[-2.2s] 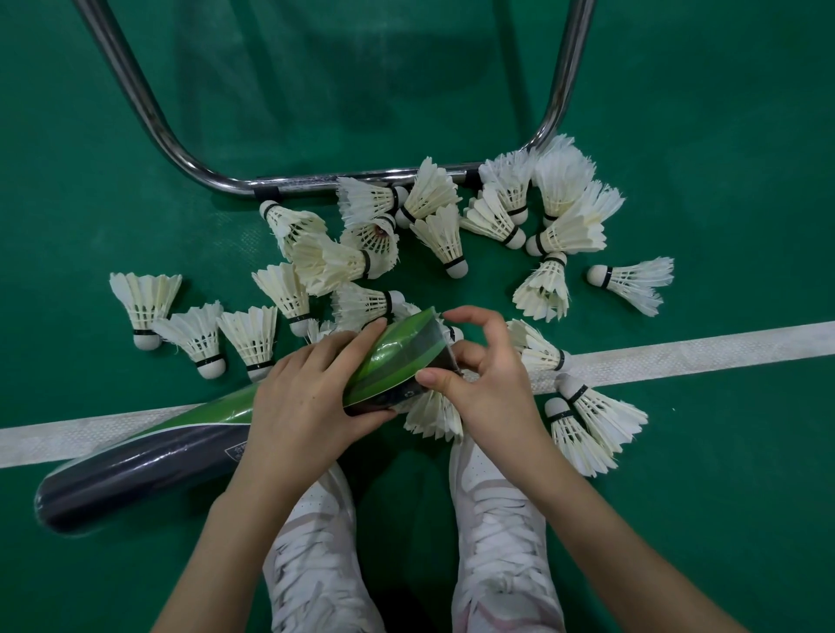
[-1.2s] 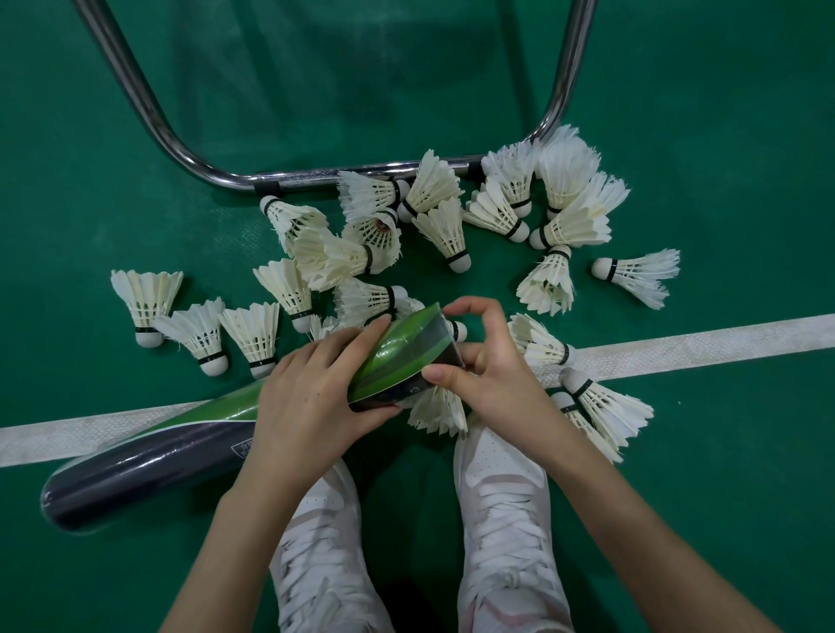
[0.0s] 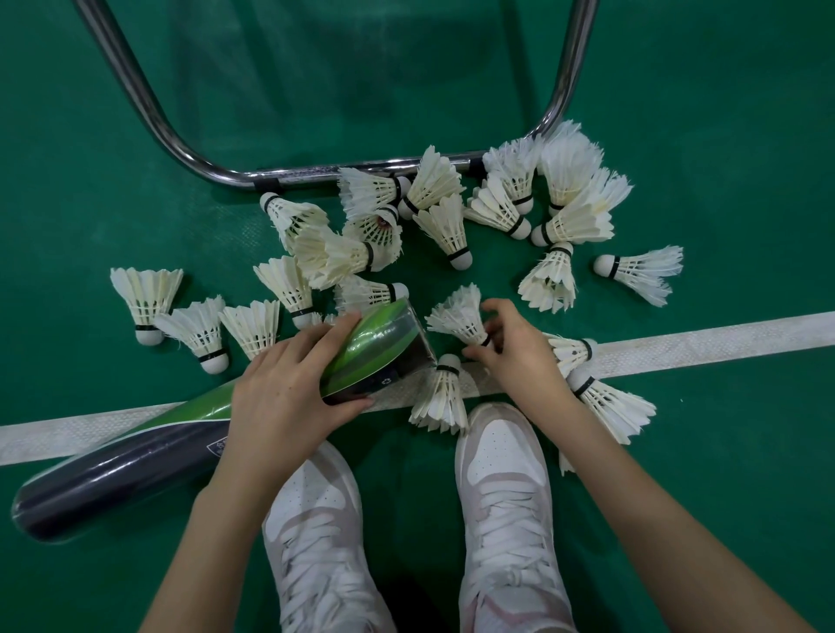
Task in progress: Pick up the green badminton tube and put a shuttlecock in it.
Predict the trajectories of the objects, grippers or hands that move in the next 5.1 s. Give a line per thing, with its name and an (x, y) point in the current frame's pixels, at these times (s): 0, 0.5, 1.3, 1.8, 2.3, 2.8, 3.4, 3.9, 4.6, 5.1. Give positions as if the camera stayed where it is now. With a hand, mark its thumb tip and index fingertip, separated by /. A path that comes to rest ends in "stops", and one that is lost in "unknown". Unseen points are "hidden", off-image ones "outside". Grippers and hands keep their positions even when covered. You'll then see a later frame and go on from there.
green badminton tube: (224, 423) (225, 422) (240, 424) (241, 423) (241, 423) (238, 419) (241, 422) (233, 399) hidden hidden
white shuttlecock: (461, 317) (458, 324) (445, 312) (442, 333) (442, 335) hidden hidden hidden hidden hidden
left hand: (368, 406)/(351, 315) (369, 408)/(352, 316) (383, 413)/(368, 319) (384, 412)/(370, 318) (386, 413)/(372, 319) (381, 408)/(364, 312) (386, 411)/(369, 315) (375, 393)/(364, 287) unknown
right hand: (461, 345)/(478, 303) (464, 329)/(458, 295) (453, 311)/(458, 319) (407, 375)/(429, 349) (416, 370)/(423, 357) (411, 363)/(399, 350) (411, 369)/(400, 363) (410, 348)/(406, 316) unknown

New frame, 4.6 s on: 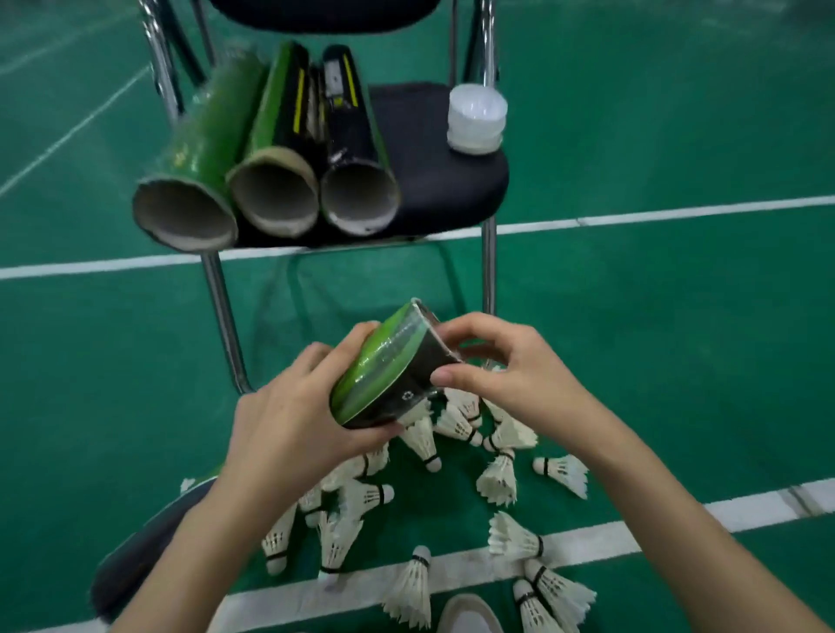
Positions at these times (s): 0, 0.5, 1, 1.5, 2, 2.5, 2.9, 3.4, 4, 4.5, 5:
green badminton tube: (284, 457) (357, 297) (383, 233) (369, 231) (347, 255) (337, 338) (324, 393) (329, 406) (248, 369) hidden outside
white tube cap: (478, 104) (478, 104) (470, 107) (475, 23) outside outside outside outside outside hidden hidden
left hand: (416, 431)/(376, 310) (463, 248)/(383, 100) (470, 202)/(396, 76) (459, 203)/(382, 73) (488, 209)/outside (504, 244)/(362, 45) (494, 263)/(367, 55) (480, 305)/(389, 116) (483, 231)/outside unknown
right hand: (426, 374)/(423, 344) (492, 141)/(489, 119) (469, 120)/(470, 125) (481, 57)/(493, 64) outside (371, 50)/outside (363, 109)/outside (385, 130)/outside outside unknown

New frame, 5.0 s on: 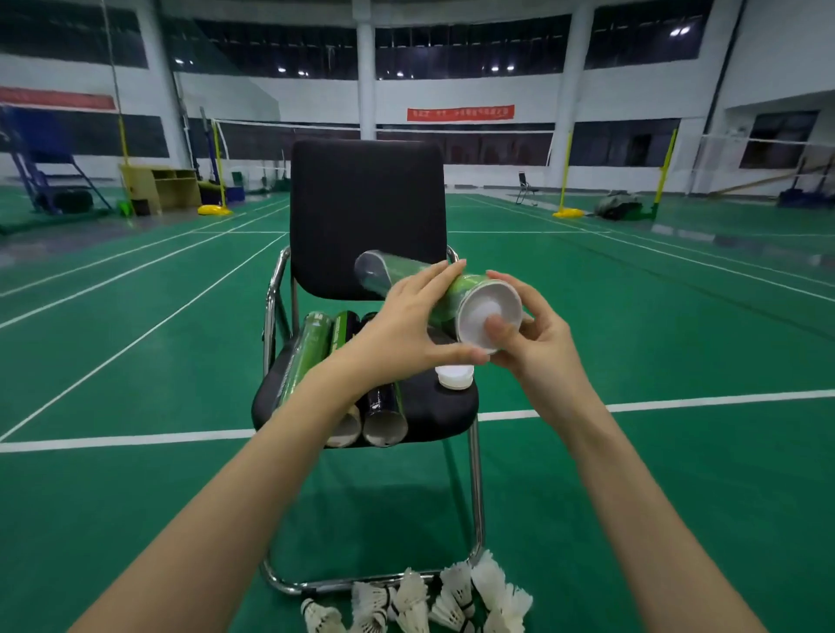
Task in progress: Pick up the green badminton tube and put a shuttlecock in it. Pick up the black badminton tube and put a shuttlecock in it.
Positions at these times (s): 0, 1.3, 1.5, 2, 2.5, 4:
green badminton tube: (437, 295) (403, 363) (403, 363) (403, 363) (403, 363) hidden
black badminton tube: (382, 405) (382, 405) (382, 405) (367, 347) (340, 377) outside
white tube cap: (491, 316) hidden hidden (421, 418) (421, 418) hidden
left hand: (485, 353)/(466, 258) (382, 443)/(368, 370) (372, 451)/(364, 383) (399, 390)/(383, 326) (409, 394)/(402, 320) outside/(376, 598)
right hand: (481, 318)/(484, 278) (379, 418)/(383, 374) (378, 408)/(374, 379) (401, 355)/(390, 327) (425, 363)/(415, 333) (423, 613)/(416, 592)

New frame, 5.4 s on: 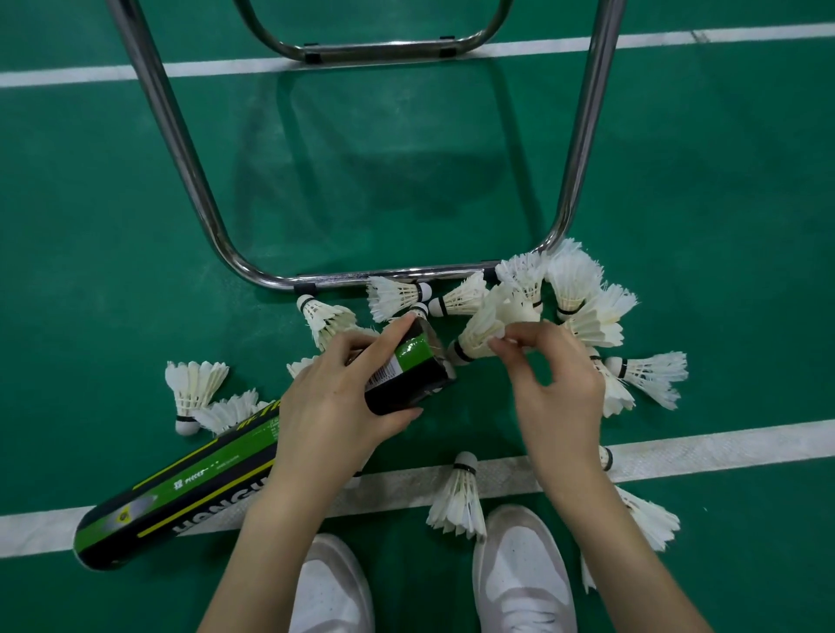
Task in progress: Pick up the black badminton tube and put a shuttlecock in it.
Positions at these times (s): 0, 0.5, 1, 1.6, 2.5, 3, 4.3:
black badminton tube: (261, 448) (269, 447) (275, 446) (217, 450) (203, 457) (206, 457) (245, 458)
white shuttlecock: (485, 329) (443, 350) hidden hidden hidden hidden hidden
white shuttlecock: (348, 357) (348, 357) (348, 357) (348, 357) (348, 357) (410, 374) (464, 372)
left hand: (415, 413)/(405, 313) (419, 416)/(416, 323) (379, 456)/(359, 351) (319, 445)/(295, 362) (302, 454)/(281, 371) (303, 451)/(281, 369) (341, 470)/(329, 381)
right hand: (493, 336)/(495, 337) (421, 390)/(441, 372) (423, 393)/(435, 383) (457, 375)/(449, 369) (427, 358)/(430, 321) (423, 389)/(416, 344) (490, 350)/(484, 357)

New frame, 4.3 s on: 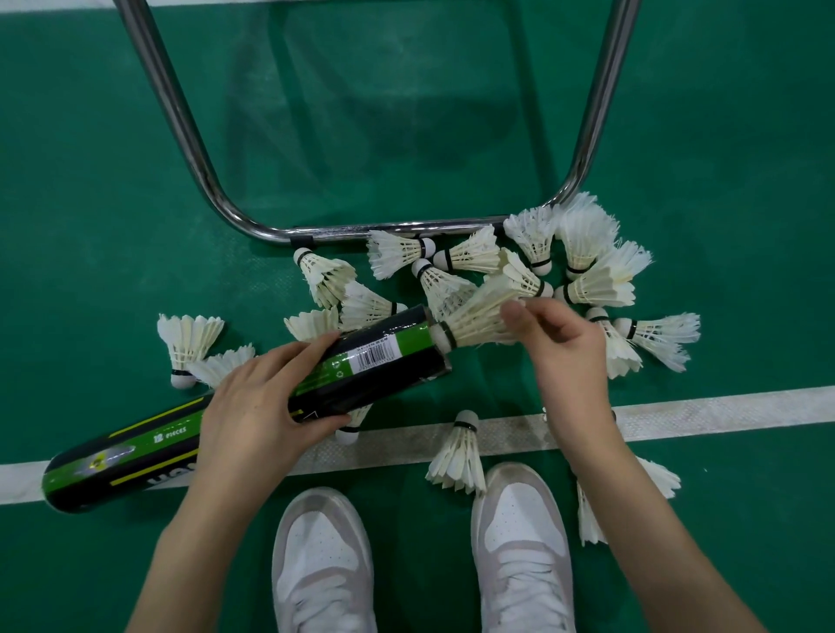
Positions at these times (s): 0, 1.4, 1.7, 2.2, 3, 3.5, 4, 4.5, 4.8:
black badminton tube: (245, 410) (224, 413) (223, 417) (223, 419) (250, 413) (261, 413) (270, 417) (323, 409) (343, 406)
white shuttlecock: (444, 287) (444, 287) (443, 285) (441, 289) (446, 329) hidden hidden hidden hidden
left hand: (344, 424)/(331, 334) (331, 415)/(311, 332) (326, 416)/(305, 332) (328, 417)/(306, 336) (353, 421)/(337, 335) (364, 425)/(350, 335) (375, 432)/(361, 340) (423, 422)/(411, 331) (440, 421)/(429, 331)
right hand: (503, 301)/(496, 309) (453, 322)/(452, 312) (441, 302)/(446, 293) (457, 293)/(463, 277) (423, 357)/(423, 334) (426, 366)/(433, 343) (470, 360)/(477, 345) (613, 292)/(634, 270) (590, 296)/(592, 306)

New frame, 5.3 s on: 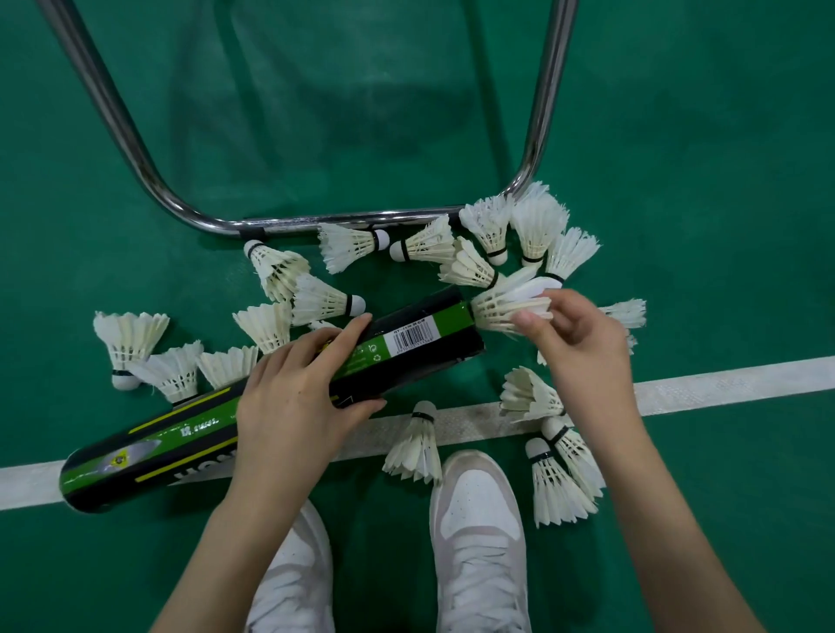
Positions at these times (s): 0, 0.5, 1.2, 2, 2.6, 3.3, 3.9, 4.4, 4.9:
black badminton tube: (271, 401) (271, 401) (261, 408) (228, 414) (229, 416) (222, 420) (238, 422) (237, 428) (205, 427)
white shuttlecock: (509, 305) (467, 317) hidden hidden hidden hidden hidden hidden hidden
white shuttlecock: (471, 266) (471, 266) (471, 266) (469, 265) (464, 326) (473, 308) (437, 339) hidden hidden
left hand: (376, 406)/(358, 317) (370, 407)/(349, 315) (365, 416)/(349, 328) (338, 412)/(316, 327) (340, 415)/(319, 331) (334, 417)/(314, 332) (347, 425)/(331, 341) (348, 433)/(335, 349) (322, 424)/(302, 341)
right hand: (513, 312)/(517, 302) (428, 345)/(448, 318) (431, 354)/(441, 338) (464, 277)/(473, 244) (458, 325)/(473, 300) (493, 294)/(487, 306) (403, 375)/(426, 347) (409, 384)/(411, 365) (417, 441)/(415, 377)

